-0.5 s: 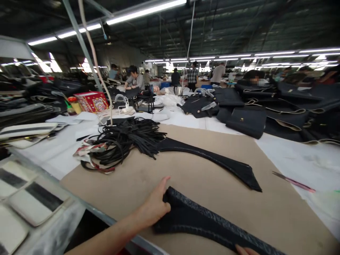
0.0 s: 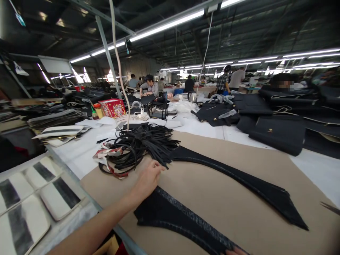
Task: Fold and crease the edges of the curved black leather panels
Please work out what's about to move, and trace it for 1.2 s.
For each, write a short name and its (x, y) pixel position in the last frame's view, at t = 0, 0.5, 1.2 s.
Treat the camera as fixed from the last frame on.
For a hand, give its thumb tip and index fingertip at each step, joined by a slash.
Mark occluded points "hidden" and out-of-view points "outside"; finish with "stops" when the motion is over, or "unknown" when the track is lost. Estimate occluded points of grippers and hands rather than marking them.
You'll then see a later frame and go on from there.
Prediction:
curved black leather panel: (231, 254) (220, 237) (222, 241)
thin black strip: hidden (168, 165) (221, 249)
left hand: (158, 172)/(165, 170) (174, 171)/(175, 174) (222, 249)/outside

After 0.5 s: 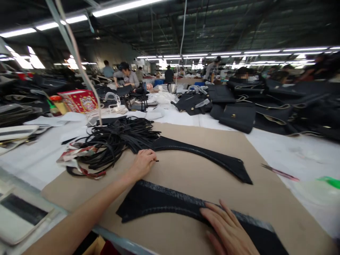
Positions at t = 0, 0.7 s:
thin black strip: (149, 156) (195, 216)
left hand: (155, 161)/(156, 163) (195, 216)/(199, 224)
right hand: (213, 233)/(202, 217) (210, 221)/(209, 230)

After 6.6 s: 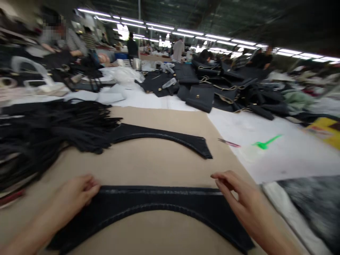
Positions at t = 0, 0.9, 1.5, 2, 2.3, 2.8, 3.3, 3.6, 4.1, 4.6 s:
curved black leather panel: (157, 199) (152, 196) (149, 194) (150, 195) (148, 194) (148, 195) (148, 195) (149, 196) (153, 192) (151, 192)
thin black strip: (157, 188) (139, 189) (136, 188) (138, 188) (137, 187) (137, 187) (138, 189) (145, 188) (145, 186) (142, 187)
left hand: (105, 185)/(97, 194) (90, 186)/(92, 192) (82, 191)/(93, 187) (89, 190)/(99, 180) (84, 193)/(95, 187) (96, 192)/(100, 187) (93, 192)/(97, 190) (95, 192)/(99, 186) (75, 207)/(95, 194) (74, 207)/(93, 193)
right hand: (218, 181)/(213, 178) (135, 198)/(112, 190) (131, 194)/(110, 189) (123, 193)/(108, 193) (122, 194)/(106, 188) (124, 199)/(107, 189) (130, 185)/(117, 172) (111, 185)/(107, 190) (114, 183)/(104, 187) (105, 184)/(98, 188)

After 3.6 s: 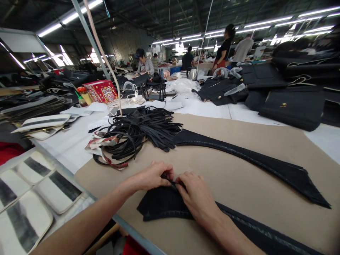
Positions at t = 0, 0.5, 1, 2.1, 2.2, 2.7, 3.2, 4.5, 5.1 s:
left hand: (168, 184)/(171, 180) (157, 189)/(168, 185) (156, 189)/(167, 184) (153, 190)/(163, 185) (153, 190)/(163, 184) (153, 189)/(163, 184) (154, 190)/(164, 184) (151, 188)/(164, 182) (151, 184)/(162, 179)
right hand: (180, 183)/(176, 186) (183, 182)/(174, 182) (175, 180)/(169, 182) (175, 191)/(168, 186) (176, 191)/(168, 186) (176, 190)/(168, 186) (174, 184)/(168, 176) (172, 185)/(168, 187) (172, 187)/(168, 186)

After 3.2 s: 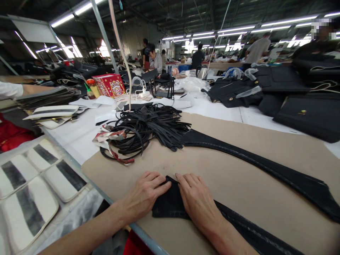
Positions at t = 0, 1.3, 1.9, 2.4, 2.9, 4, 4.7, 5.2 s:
curved black leather panel: (226, 217) (226, 219) (225, 219) (226, 217) (233, 222) (243, 232) (239, 230) (248, 233)
thin black strip: (224, 206) (223, 207) (223, 208) (229, 210) (235, 213) (245, 219) (241, 218) (250, 221)
left hand: (161, 190)/(172, 184) (159, 187)/(172, 182) (158, 183)/(170, 179) (162, 186)/(171, 180) (162, 181)/(174, 181) (176, 194)/(193, 193) (185, 195)/(201, 197) (193, 201)/(212, 206)
right hand: (182, 186)/(176, 177) (180, 186)/(176, 188) (179, 188)/(175, 187) (188, 195)/(182, 192) (193, 197)/(184, 192) (228, 213)/(220, 214) (242, 223)/(227, 217) (257, 228)/(235, 208)

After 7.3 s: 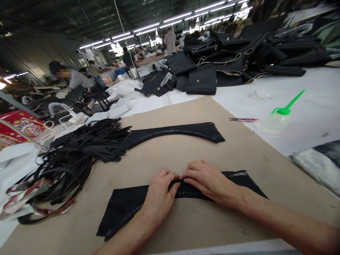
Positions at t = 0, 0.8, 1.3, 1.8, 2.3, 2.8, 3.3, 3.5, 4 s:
curved black leather panel: (182, 188) (183, 189) (185, 189) (188, 190) (188, 191) (189, 191) (190, 191) stops
left hand: (178, 183)/(182, 181) (180, 183)/(186, 181) (179, 180)/(187, 183) (181, 179)/(190, 181) (181, 183)/(189, 184) (180, 184)/(189, 184) (180, 192)/(190, 186) (179, 194)/(191, 187) (181, 195)/(195, 184)
right hand: (185, 179)/(184, 182) (191, 179)/(187, 181) (196, 177)/(190, 182) (192, 176)/(190, 180) (194, 179)/(193, 184) (196, 181)/(193, 184) (200, 181)/(198, 186) (203, 181)/(203, 186) (213, 181)/(209, 186)

